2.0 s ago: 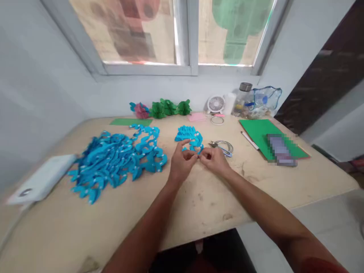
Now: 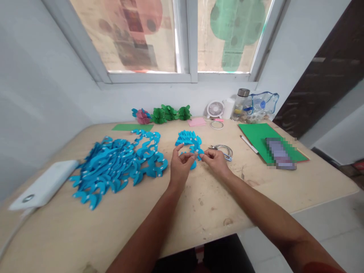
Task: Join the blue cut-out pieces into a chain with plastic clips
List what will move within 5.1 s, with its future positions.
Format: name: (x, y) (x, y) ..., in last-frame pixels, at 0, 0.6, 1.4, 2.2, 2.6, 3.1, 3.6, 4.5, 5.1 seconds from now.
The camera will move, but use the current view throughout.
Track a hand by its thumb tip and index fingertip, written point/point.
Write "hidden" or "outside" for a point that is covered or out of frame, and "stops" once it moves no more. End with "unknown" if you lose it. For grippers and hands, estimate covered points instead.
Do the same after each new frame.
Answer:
short chain of blue cut-out pieces: (195, 153) (191, 156) (192, 160) (202, 169) (202, 168) (196, 163) stops
left hand: (196, 156)/(184, 145) (190, 153)/(177, 145) (195, 156)/(184, 145) (209, 167)/(204, 152) (208, 165)/(203, 152) (199, 159)/(196, 151) (199, 158)/(198, 156) (200, 158)/(200, 160) (200, 159)/(200, 160)
right hand: (200, 155)/(204, 162) (195, 163)/(200, 169) (199, 156)/(200, 164) (205, 151)/(205, 152) (205, 152)/(206, 153) (205, 151)/(207, 153) (200, 156)/(200, 158) stops

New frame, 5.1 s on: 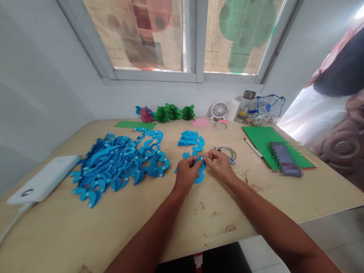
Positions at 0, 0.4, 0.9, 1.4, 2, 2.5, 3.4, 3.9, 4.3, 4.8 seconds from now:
short chain of blue cut-out pieces: (200, 167) (199, 167) (199, 167) (198, 167) (199, 168) (199, 168) (198, 167) (197, 163) (191, 157) (191, 158)
small thread snips: (230, 159) (230, 159) (230, 159) (230, 159) (230, 159) (230, 159) (220, 152) (210, 151) (204, 153) (198, 156)
left hand: (204, 161)/(204, 162) (203, 163)/(203, 163) (203, 162)/(203, 163) (202, 162)/(203, 164) (202, 163)/(201, 166) (202, 162)/(201, 165) (204, 159)/(201, 162) (199, 159)/(200, 155) (199, 156)/(199, 152) (196, 157)/(196, 155)
right hand: (204, 159)/(205, 161) (205, 160)/(206, 162) (205, 160)/(206, 163) (205, 160)/(204, 162) (205, 159)/(206, 162) (207, 157)/(206, 160) (223, 152)/(222, 153) (213, 152)/(213, 153) (208, 156)/(208, 156) (203, 161)/(203, 160)

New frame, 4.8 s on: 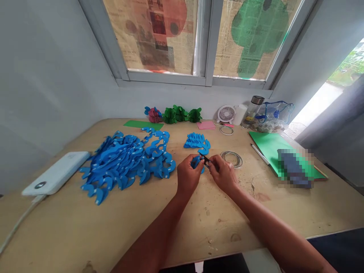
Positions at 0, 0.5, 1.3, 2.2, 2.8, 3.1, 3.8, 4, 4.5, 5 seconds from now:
small thread snips: (206, 160) (205, 161) (205, 162) (236, 159) stops
left hand: (204, 161)/(203, 159) (202, 160)/(202, 160) (199, 160)/(201, 160) (207, 160)/(205, 162) (209, 162)/(206, 164) (209, 161)/(206, 165) (201, 159)/(198, 154) (202, 158)/(199, 154) (213, 167)/(210, 166) (205, 161)/(202, 161)
right hand: (210, 165)/(210, 164) (209, 166)/(207, 165) (209, 166)/(208, 166) (215, 159)/(211, 159) (210, 163)/(208, 163) (211, 163)/(209, 166) (203, 171)/(202, 162) (206, 169)/(205, 161) (211, 161)/(215, 154) (210, 161)/(210, 161)

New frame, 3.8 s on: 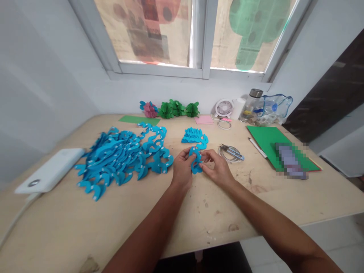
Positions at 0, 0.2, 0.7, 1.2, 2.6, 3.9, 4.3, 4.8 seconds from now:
short chain of blue cut-out pieces: (196, 159) (197, 159) (202, 155) (197, 150) (199, 155) stops
left hand: (199, 153)/(196, 149) (200, 152)/(197, 149) (211, 161)/(208, 160) (203, 155)/(200, 155) (205, 156)/(204, 155) (207, 156)/(206, 154) (207, 157)/(205, 155) (203, 157)/(203, 156)
right hand: (201, 165)/(200, 156) (204, 163)/(203, 155) (209, 155)/(213, 148) (208, 155)/(208, 156) (207, 157)/(206, 159) (208, 157)/(207, 159) (208, 157)/(206, 159) (208, 157)/(204, 158)

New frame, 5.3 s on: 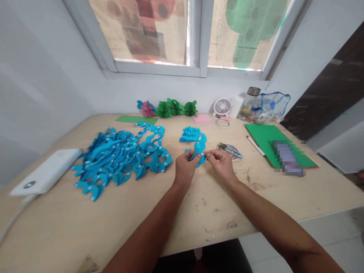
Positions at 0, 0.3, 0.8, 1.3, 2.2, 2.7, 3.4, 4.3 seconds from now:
left hand: (201, 156)/(202, 153) (200, 154)/(200, 153) (205, 153)/(205, 153) (207, 157)/(203, 153) (207, 160)/(206, 154) (156, 161)/(158, 154) (191, 169)/(192, 162) (193, 168)/(195, 167)
right hand: (206, 154)/(202, 157) (209, 152)/(206, 154) (208, 153)/(208, 157) (208, 153)/(207, 158) (208, 152)/(211, 158) (217, 148)/(212, 149) (225, 145)/(220, 142) (233, 155)/(232, 152)

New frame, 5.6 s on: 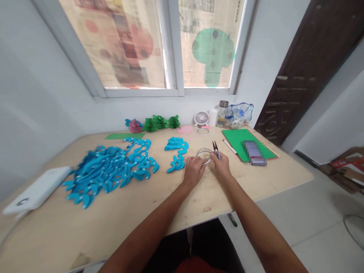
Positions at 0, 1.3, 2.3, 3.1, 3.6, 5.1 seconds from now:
small thread snips: (217, 150) (214, 153) (231, 149) (257, 154) (260, 156) (229, 146)
thin roll of white tape: (204, 156) (195, 157) (197, 165) (193, 166) (179, 160) (182, 183)
left hand: (205, 164)/(207, 163) (200, 165)/(202, 164) (202, 166)/(205, 159) (198, 164)/(200, 162) (179, 156)/(180, 155) (188, 186)/(190, 178)
right hand: (212, 152)/(212, 156) (204, 160)/(207, 160) (218, 152)/(222, 147) (242, 149)/(249, 150) (246, 149)/(252, 152) (214, 150)/(216, 146)

